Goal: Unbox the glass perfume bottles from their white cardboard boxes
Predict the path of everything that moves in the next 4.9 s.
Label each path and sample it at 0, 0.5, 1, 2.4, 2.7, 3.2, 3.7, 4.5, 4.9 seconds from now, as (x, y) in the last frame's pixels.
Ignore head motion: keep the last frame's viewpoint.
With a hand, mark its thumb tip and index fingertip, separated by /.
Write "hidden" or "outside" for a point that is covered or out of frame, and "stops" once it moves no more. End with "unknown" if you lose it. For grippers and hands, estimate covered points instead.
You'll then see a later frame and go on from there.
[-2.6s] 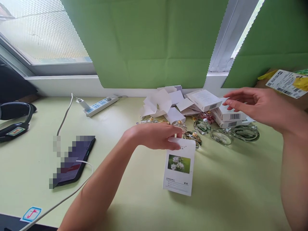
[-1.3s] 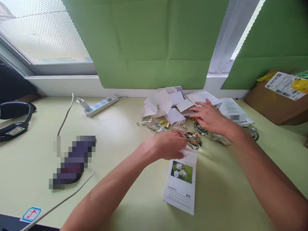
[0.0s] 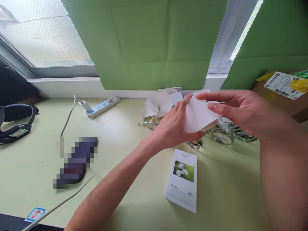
plain white cardboard insert: (200, 114) (189, 119) (190, 120) (194, 116) (195, 114) (197, 114) (201, 113) (210, 110) (210, 109)
left hand: (204, 136)/(194, 95) (199, 128)/(187, 99) (200, 130)/(188, 100) (200, 127)/(194, 107) (200, 128)/(195, 104) (204, 129)/(201, 104) (208, 130)/(206, 106) (207, 135)/(209, 101) (206, 133)/(208, 103)
right hand: (207, 105)/(196, 98) (205, 117)/(195, 102) (199, 119)/(190, 100) (199, 111)/(194, 95) (198, 115)/(193, 97) (195, 110)/(195, 85) (194, 99)/(199, 80) (219, 83)/(208, 80) (221, 82)/(209, 80)

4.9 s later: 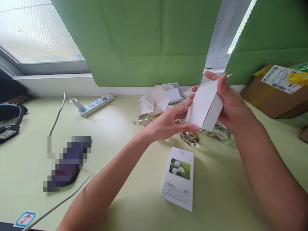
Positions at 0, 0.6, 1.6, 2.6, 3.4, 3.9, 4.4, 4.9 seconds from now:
plain white cardboard insert: (206, 105) (204, 105) (204, 104) (209, 105) (197, 105) (202, 107) (204, 109) (205, 104)
left hand: (202, 130)/(204, 98) (203, 133)/(205, 96) (206, 132)/(205, 98) (208, 135)/(209, 103) (202, 128)/(201, 104) (205, 127)/(210, 121) (206, 129)/(213, 127) (202, 122)/(204, 110)
right hand: (218, 75)/(205, 73) (214, 78)/(206, 71) (199, 89)/(203, 69) (241, 69)/(207, 70) (199, 88)/(202, 78) (213, 90)/(185, 95) (206, 98)/(181, 97) (204, 93)/(192, 89)

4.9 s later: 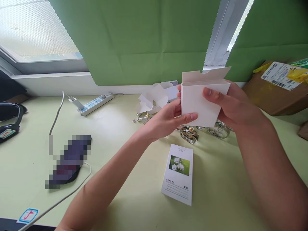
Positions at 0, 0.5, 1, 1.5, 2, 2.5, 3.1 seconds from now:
white perfume box with flower picture: (178, 174) (178, 174) (178, 174) (178, 174) (178, 174) (179, 185) (174, 159)
plain white cardboard insert: (203, 100) (207, 97) (208, 100) (207, 100) (216, 109) (227, 104) (226, 103)
left hand: (201, 118)/(202, 106) (201, 117)/(205, 103) (202, 121)/(206, 111) (203, 122)/(208, 111) (206, 126)/(205, 115) (199, 178)/(191, 158) (171, 179)/(182, 135)
right hand: (203, 89)/(190, 85) (207, 86)/(197, 82) (207, 86)/(191, 83) (205, 88)/(192, 83) (222, 102)/(216, 78) (235, 98)/(241, 66) (245, 96)/(241, 50)

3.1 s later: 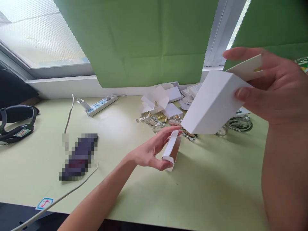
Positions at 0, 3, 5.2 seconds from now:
white perfume box with flower picture: (172, 151) (164, 149) (170, 149)
plain white cardboard insert: (217, 101) (167, 133) (166, 126)
left hand: (170, 171)/(180, 131) (152, 134)/(154, 137) (158, 141)/(158, 131)
right hand: (230, 95)/(227, 56) (176, 150)/(184, 146) (178, 130)/(167, 118)

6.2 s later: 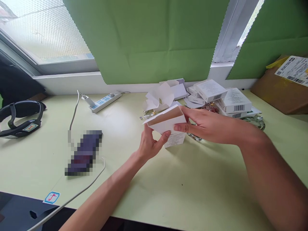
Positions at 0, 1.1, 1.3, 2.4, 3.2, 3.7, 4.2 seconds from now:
plain white cardboard insert: (167, 121) (170, 121) (170, 120) (173, 120) (172, 123) (172, 124) (174, 123)
left hand: (167, 133)/(160, 122) (168, 134)/(166, 119) (167, 133)/(165, 117) (176, 140)/(164, 116) (170, 137)/(162, 115) (161, 130)/(159, 121) (163, 133)/(161, 121)
right hand: (178, 129)/(173, 117) (182, 129)/(177, 119) (182, 123)/(179, 119) (187, 126)/(183, 117) (184, 130)/(186, 121) (179, 117)/(178, 116) (178, 115)/(186, 120)

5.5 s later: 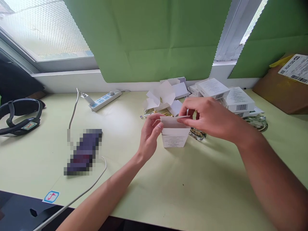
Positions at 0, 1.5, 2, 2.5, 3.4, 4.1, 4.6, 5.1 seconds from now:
white perfume box with flower picture: (175, 137) (175, 135) (175, 135) (175, 135) (175, 134) (164, 122) (120, 104) (123, 104)
plain white cardboard insert: (175, 123) (175, 126) (175, 126) (175, 126) (174, 128) (160, 112) (115, 97) (118, 97)
dark oval glass perfume bottle with gold top: (197, 133) (197, 133) (197, 133) (197, 133) (197, 133) (197, 133) (204, 132) (199, 136)
left hand: (163, 123)/(164, 118) (170, 128)/(172, 121) (171, 130)/(173, 120) (172, 131)/(174, 121) (176, 139)/(172, 117) (164, 125)/(148, 94) (123, 102)/(107, 93) (126, 111)/(122, 103)
right hand: (182, 119)/(184, 123) (182, 130)/(176, 125) (182, 131)/(175, 125) (183, 132)/(175, 125) (214, 108)/(209, 95) (197, 137)/(202, 116) (199, 135)/(203, 117) (195, 139)/(200, 118)

